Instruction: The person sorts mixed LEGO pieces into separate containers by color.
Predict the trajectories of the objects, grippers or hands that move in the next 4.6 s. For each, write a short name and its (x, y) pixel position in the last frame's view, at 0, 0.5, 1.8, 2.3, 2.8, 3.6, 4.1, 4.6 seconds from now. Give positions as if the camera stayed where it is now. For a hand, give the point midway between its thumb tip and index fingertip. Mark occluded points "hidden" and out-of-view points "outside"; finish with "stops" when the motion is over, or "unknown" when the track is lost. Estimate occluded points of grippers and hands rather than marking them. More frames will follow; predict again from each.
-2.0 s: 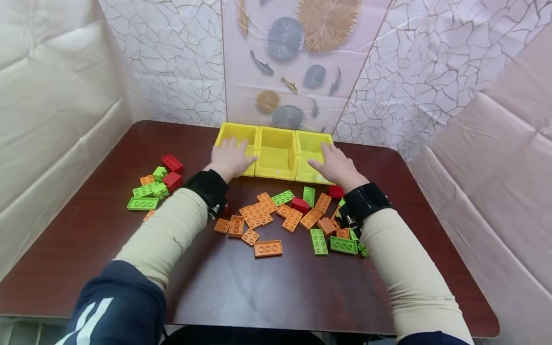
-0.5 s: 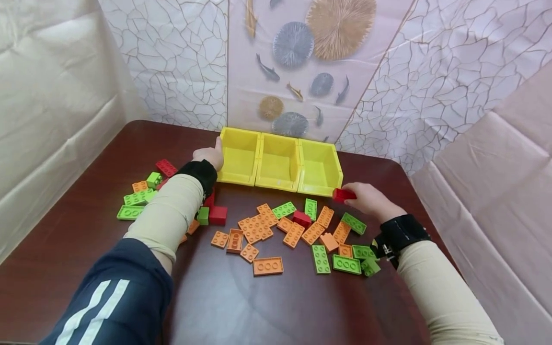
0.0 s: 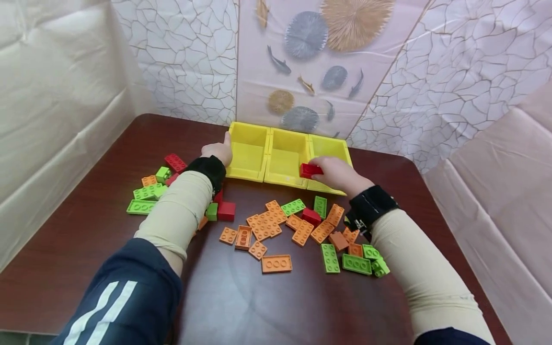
flat red LEGO piece: (310, 171) (280, 166) (279, 171) stops
small red LEGO brick: (311, 217) (311, 217) (311, 217) (311, 217) (308, 212) (297, 162) (294, 171) (292, 170)
right hand: (316, 174) (287, 167) (304, 177) (313, 199) (309, 211) (301, 160) (302, 168) (300, 168)

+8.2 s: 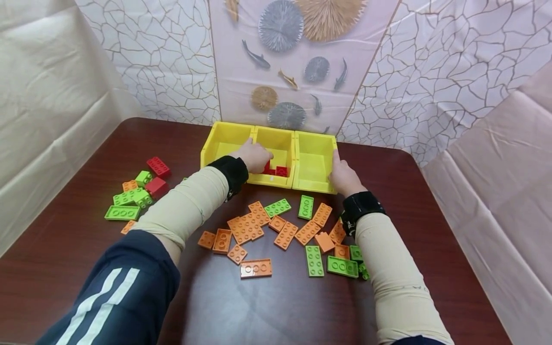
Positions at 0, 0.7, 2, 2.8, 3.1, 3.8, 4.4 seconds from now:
long red LEGO brick: hidden hidden (205, 199) (266, 172) (275, 169) (274, 170) (267, 169)
left hand: (274, 162) (263, 157) (213, 195) (270, 171) (278, 165) (276, 170) (250, 163)

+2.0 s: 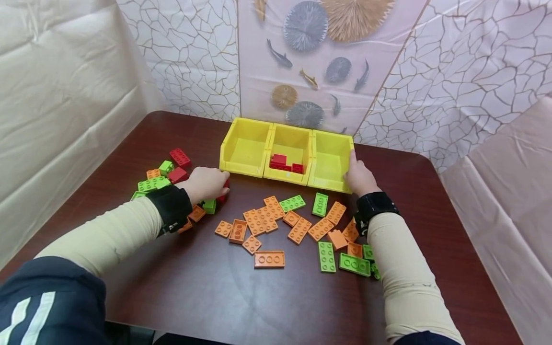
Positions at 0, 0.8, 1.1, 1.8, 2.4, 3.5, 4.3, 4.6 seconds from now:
long red LEGO brick: (223, 193) (283, 168) (291, 166) (290, 167) (282, 166) stops
long red LEGO brick: (179, 157) (179, 157) (179, 157) (179, 157) (179, 157) (184, 162) (229, 149) (280, 156)
left hand: (231, 188) (288, 167) (296, 162) (293, 167) (269, 159) (189, 161) (235, 152) (283, 158)

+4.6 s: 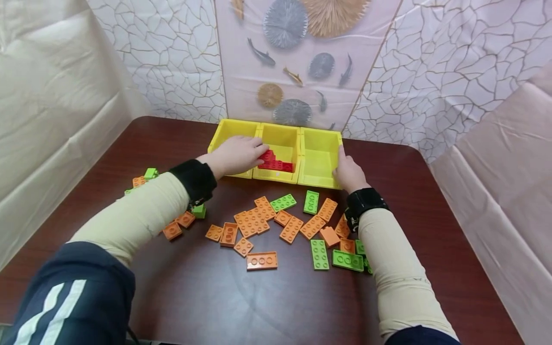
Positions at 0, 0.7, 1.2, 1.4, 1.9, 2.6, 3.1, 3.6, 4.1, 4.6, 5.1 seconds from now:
long red LEGO brick: (267, 156) (281, 152) (278, 155) (278, 155) (272, 153) stops
square red LEGO brick: (166, 182) (166, 182) (166, 182) (166, 182) (166, 182) (166, 182) (167, 184) (190, 161) (266, 155) (290, 158) (291, 162)
left hand: (270, 157) (287, 152) (282, 153) (281, 152) (254, 148) (176, 157) (181, 177) (205, 156) (274, 152) (296, 154) (298, 152)

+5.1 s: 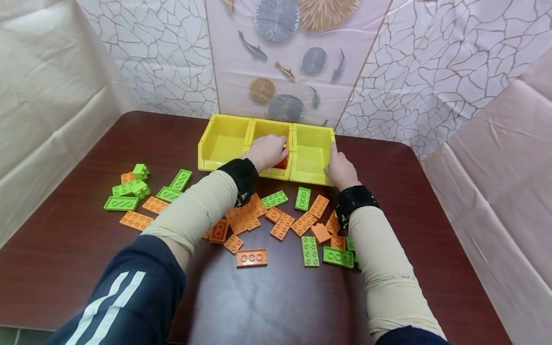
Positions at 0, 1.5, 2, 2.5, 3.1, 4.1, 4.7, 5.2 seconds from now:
flat green LEGO plate: hidden hidden hidden hidden (347, 210) (346, 212) (345, 208) (333, 177)
left hand: (290, 149) (196, 133) (208, 136) stops
right hand: (336, 153) (334, 153) (335, 153) (335, 153) (337, 151) (347, 208) (349, 209) (335, 179)

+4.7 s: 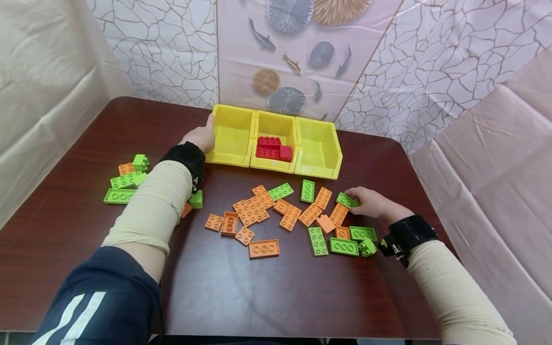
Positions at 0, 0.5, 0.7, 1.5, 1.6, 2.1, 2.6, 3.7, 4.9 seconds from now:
flat green LEGO plate: (348, 200) (338, 171) (322, 161) (306, 164) stops
flat green LEGO plate: (308, 191) (308, 191) (308, 191) (308, 191) (308, 191) (308, 191) (308, 191) (302, 196) (311, 154)
right hand: (352, 201) (340, 173) (326, 163) (311, 167) (313, 168) (310, 166) (324, 168) (307, 196) (317, 156)

